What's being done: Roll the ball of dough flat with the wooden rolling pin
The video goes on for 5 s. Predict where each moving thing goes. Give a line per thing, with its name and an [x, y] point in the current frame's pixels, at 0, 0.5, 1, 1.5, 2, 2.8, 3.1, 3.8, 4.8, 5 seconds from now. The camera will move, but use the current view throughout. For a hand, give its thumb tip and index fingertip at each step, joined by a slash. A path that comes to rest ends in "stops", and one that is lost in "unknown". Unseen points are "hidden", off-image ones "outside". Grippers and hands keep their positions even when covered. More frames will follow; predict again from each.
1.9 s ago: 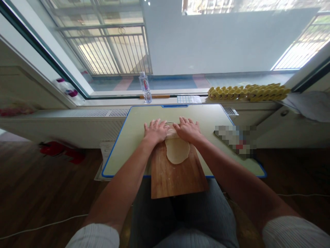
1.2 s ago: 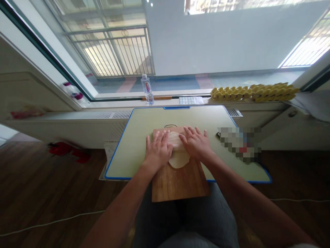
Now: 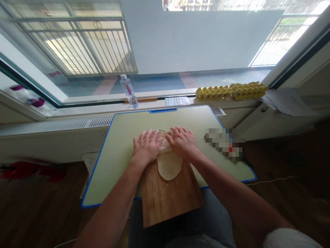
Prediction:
wooden rolling pin: [165, 149] [164, 149] [163, 147] [161, 139] [162, 140] [163, 139] [163, 140] [166, 151] [166, 151] [168, 154]
left hand: [161, 138]/[157, 131] [157, 137]/[156, 134] [154, 138]/[153, 133] [152, 125]/[152, 126] [156, 134]/[154, 130] [157, 133]/[154, 128] [157, 131]/[155, 125] [162, 150]/[158, 139] [164, 152]/[159, 140] [168, 157]/[160, 144]
right hand: [167, 135]/[171, 128] [168, 136]/[170, 131] [167, 134]/[170, 127] [164, 121]/[169, 122] [167, 129]/[171, 123] [165, 129]/[170, 122] [164, 127]/[169, 120] [172, 143]/[175, 132] [169, 139]/[172, 128] [169, 139]/[173, 128]

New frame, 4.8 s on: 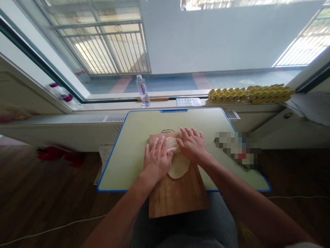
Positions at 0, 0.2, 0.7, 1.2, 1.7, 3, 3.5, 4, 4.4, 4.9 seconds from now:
wooden rolling pin: [174, 150] [176, 153] [171, 148] [176, 154] [174, 151] [186, 169] [178, 168] [179, 159] [180, 160] [181, 164]
left hand: [173, 151]/[168, 139] [176, 156]/[169, 143] [166, 135]/[162, 131] [171, 148]/[168, 137] [170, 143]/[167, 134] [187, 182]/[182, 163] [167, 169]/[168, 168] [170, 147]/[170, 138] [179, 147]/[173, 136] [177, 153]/[174, 142]
right hand: [178, 139]/[181, 128] [177, 139]/[183, 129] [174, 130]/[179, 123] [179, 139]/[183, 129] [174, 136]/[180, 126] [195, 167]/[199, 151] [189, 155]/[190, 150] [189, 145]/[195, 138] [190, 151]/[195, 141] [189, 153]/[194, 142]

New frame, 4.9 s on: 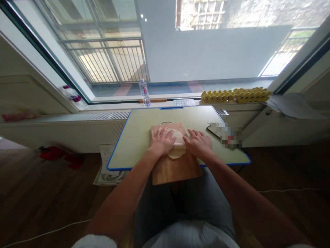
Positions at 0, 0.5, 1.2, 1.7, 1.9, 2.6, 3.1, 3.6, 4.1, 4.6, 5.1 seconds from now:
wooden rolling pin: [178, 147] [177, 143] [177, 143] [175, 139] [176, 140] [179, 151] [176, 145] [179, 152] [172, 142] stops
left hand: [175, 137]/[172, 130] [175, 132]/[172, 125] [174, 134]/[171, 127] [170, 124]/[167, 122] [172, 128]/[168, 124] [175, 145]/[171, 136] [172, 137]/[169, 130] [176, 150]/[170, 140] [167, 132]/[163, 127] [168, 134]/[166, 129] [169, 136]/[167, 131]
right hand: [185, 136]/[188, 129] [183, 132]/[188, 126] [181, 133]/[186, 127] [178, 123]/[184, 120] [179, 127]/[185, 123] [183, 141]/[190, 132] [180, 134]/[185, 127] [184, 144]/[189, 135] [172, 127]/[177, 121] [175, 129]/[178, 123] [179, 133]/[180, 127]

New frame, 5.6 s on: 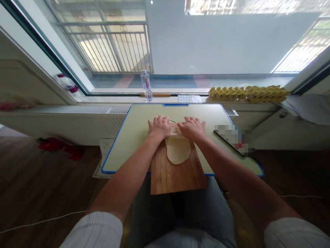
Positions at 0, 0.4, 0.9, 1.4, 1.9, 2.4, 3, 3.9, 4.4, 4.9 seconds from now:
left hand: [170, 122]/[169, 119] [171, 121]/[169, 119] [172, 130]/[170, 125] [172, 126]/[170, 122] [172, 122]/[169, 119] [172, 130]/[169, 124] [171, 135]/[168, 128] [169, 115]/[166, 117] [170, 120]/[168, 120] [171, 123]/[169, 119]
right hand: [179, 123]/[184, 119] [179, 123]/[184, 119] [178, 130]/[184, 124] [176, 125]/[183, 121] [176, 121]/[182, 118] [178, 129]/[184, 123] [178, 133]/[184, 126] [177, 117]/[183, 115] [177, 118]/[183, 117] [176, 120]/[183, 118]

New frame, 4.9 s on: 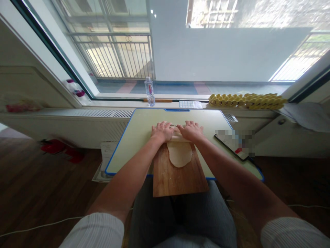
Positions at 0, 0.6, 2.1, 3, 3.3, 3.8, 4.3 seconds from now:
wooden rolling pin: [176, 139] [176, 143] [179, 159] [176, 154] [179, 161] [175, 151] [179, 159]
left hand: [173, 127]/[171, 124] [173, 134]/[170, 129] [171, 168]/[169, 153] [172, 163]/[167, 148] [174, 178]/[169, 158] [171, 155]/[167, 142] [174, 171]/[168, 154]
right hand: [178, 125]/[185, 123] [179, 131]/[185, 127] [187, 164]/[190, 149] [186, 151]/[193, 139] [192, 166]/[197, 150] [186, 146]/[192, 136] [190, 162]/[196, 147]

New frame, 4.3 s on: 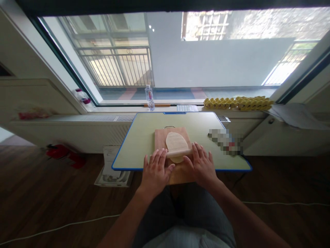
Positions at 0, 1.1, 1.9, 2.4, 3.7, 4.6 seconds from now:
left hand: [172, 164]/[167, 150] [171, 175]/[168, 159] [171, 173]/[168, 157] [171, 172]/[169, 157] [173, 167]/[168, 153] [172, 163]/[168, 150]
right hand: [186, 155]/[191, 144] [190, 175]/[196, 156] [190, 173]/[197, 155] [190, 175]/[198, 156] [186, 170]/[195, 151] [186, 163]/[194, 148]

